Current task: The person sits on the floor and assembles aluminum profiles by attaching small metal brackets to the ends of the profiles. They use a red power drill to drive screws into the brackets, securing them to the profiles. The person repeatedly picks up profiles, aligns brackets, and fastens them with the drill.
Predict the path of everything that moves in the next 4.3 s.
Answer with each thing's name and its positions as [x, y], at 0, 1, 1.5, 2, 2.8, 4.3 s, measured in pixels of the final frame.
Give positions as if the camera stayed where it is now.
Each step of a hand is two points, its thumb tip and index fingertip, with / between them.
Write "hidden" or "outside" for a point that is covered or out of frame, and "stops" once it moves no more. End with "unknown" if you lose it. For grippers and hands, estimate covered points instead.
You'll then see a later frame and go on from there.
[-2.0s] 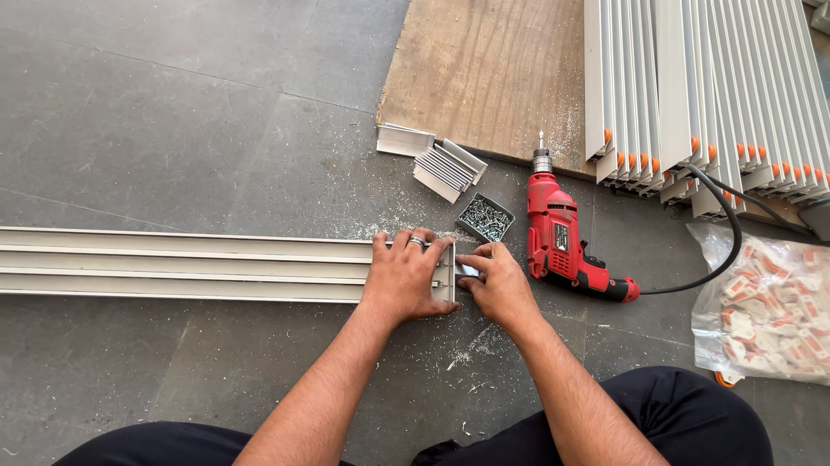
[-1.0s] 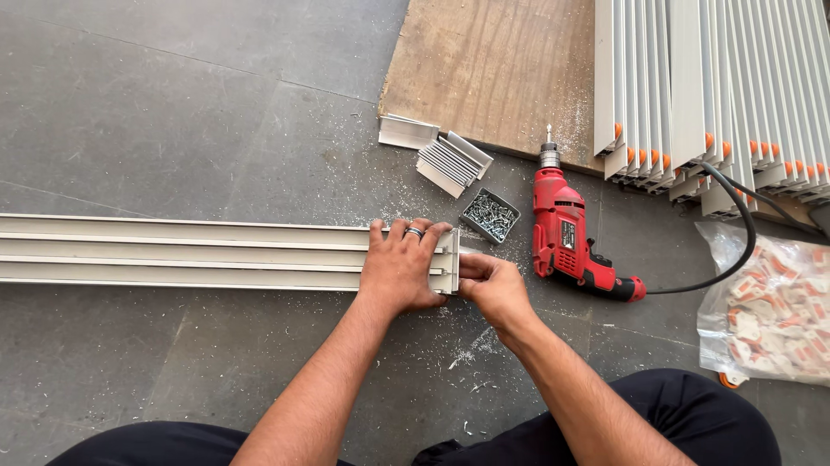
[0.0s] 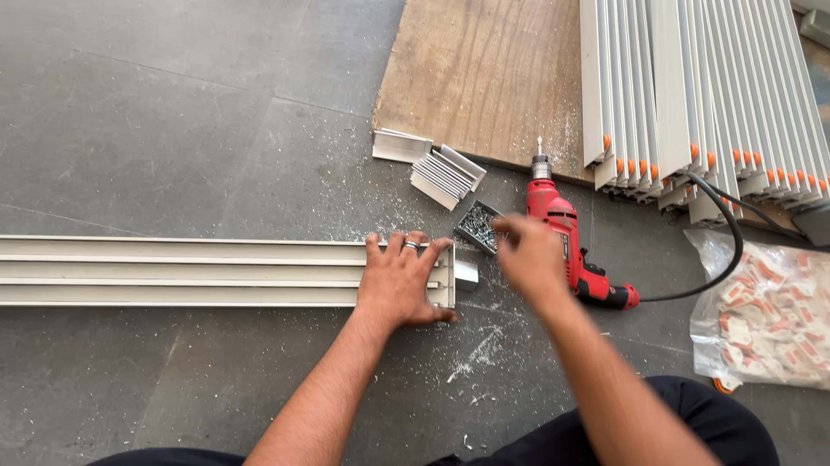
left hand: [453, 323]/[446, 238] [450, 318]/[446, 234] [446, 316]/[446, 236] [446, 317]/[446, 237] [450, 315]/[449, 235] [460, 308]/[450, 232]
right hand: [499, 239]/[494, 225] [545, 127]/[542, 124] [541, 127]/[542, 123] [538, 125]/[539, 124] [528, 308]/[567, 219] [529, 235]/[527, 203]

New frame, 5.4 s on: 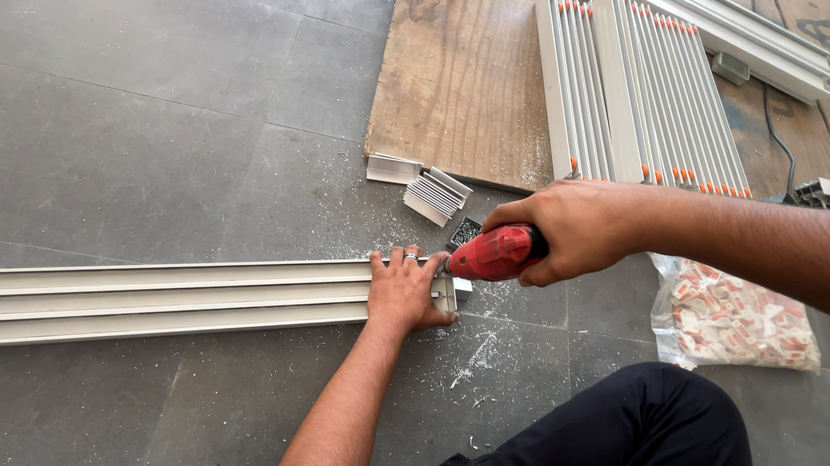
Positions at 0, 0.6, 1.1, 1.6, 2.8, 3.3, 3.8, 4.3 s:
red power drill: [499, 252] [490, 247] [491, 246] [493, 248] [481, 251] [482, 249] [481, 249] [495, 257]
right hand: [526, 289]/[492, 227] [525, 280]/[485, 225] [520, 281]/[489, 225] [517, 285]/[491, 223] [520, 268]/[480, 234] [521, 271]/[471, 229] [519, 266]/[470, 232] [530, 283]/[488, 236]

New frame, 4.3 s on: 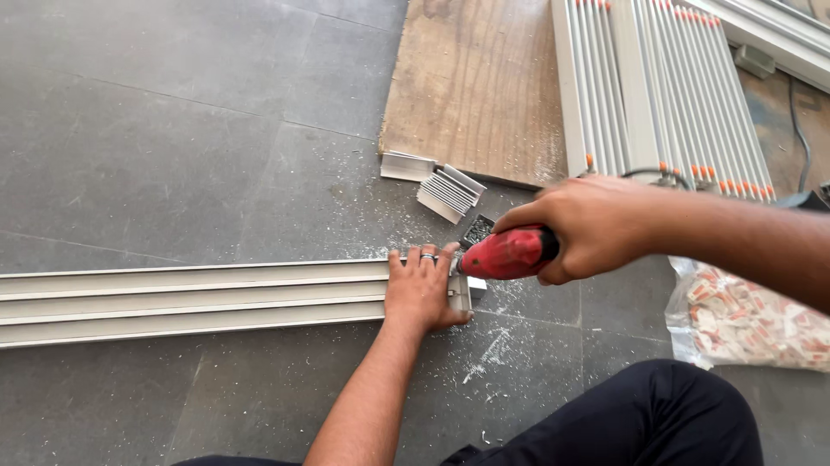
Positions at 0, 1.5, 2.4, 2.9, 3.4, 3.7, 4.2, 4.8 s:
red power drill: [510, 254] [608, 240] [597, 234] [600, 226] [597, 231] [597, 230] [591, 230] [573, 244]
left hand: [468, 323]/[450, 239] [466, 229]/[464, 227] [457, 202]/[446, 194] [478, 236]/[451, 223] [467, 236]/[453, 227] [474, 238]/[459, 226] [466, 213]/[457, 211] [421, 168]/[428, 173]
right hand: [546, 279]/[502, 233] [638, 238]/[598, 230] [625, 236]/[588, 230] [631, 229]/[593, 223] [622, 232]/[586, 227] [623, 233]/[586, 226] [618, 233]/[580, 226] [606, 249]/[572, 241]

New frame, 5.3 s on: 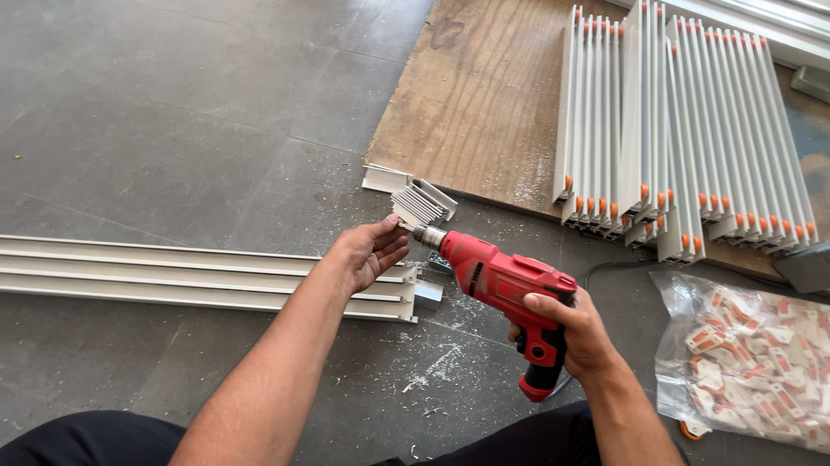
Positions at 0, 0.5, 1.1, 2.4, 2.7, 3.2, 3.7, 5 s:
red power drill: [511, 285] [516, 277] [517, 279] [436, 257] [425, 263] [411, 289] [422, 292] [539, 264]
long grooved aluminum profile: [207, 278] [196, 276] [184, 268] [163, 253] [163, 253] [163, 253] [163, 253] [89, 270]
left hand: [393, 217]/[399, 226] [385, 333]/[394, 287] [422, 313]/[384, 279] [420, 303]/[389, 281] [422, 308]/[390, 282] [428, 307]/[391, 281] [418, 315]/[390, 280] [277, 265]/[272, 276]
right hand: [529, 299]/[513, 274] [535, 289]/[521, 278] [531, 290]/[523, 274] [419, 274]/[432, 236] [416, 290]/[422, 240] [425, 296]/[402, 269] [461, 319]/[401, 277] [466, 284]/[488, 255]

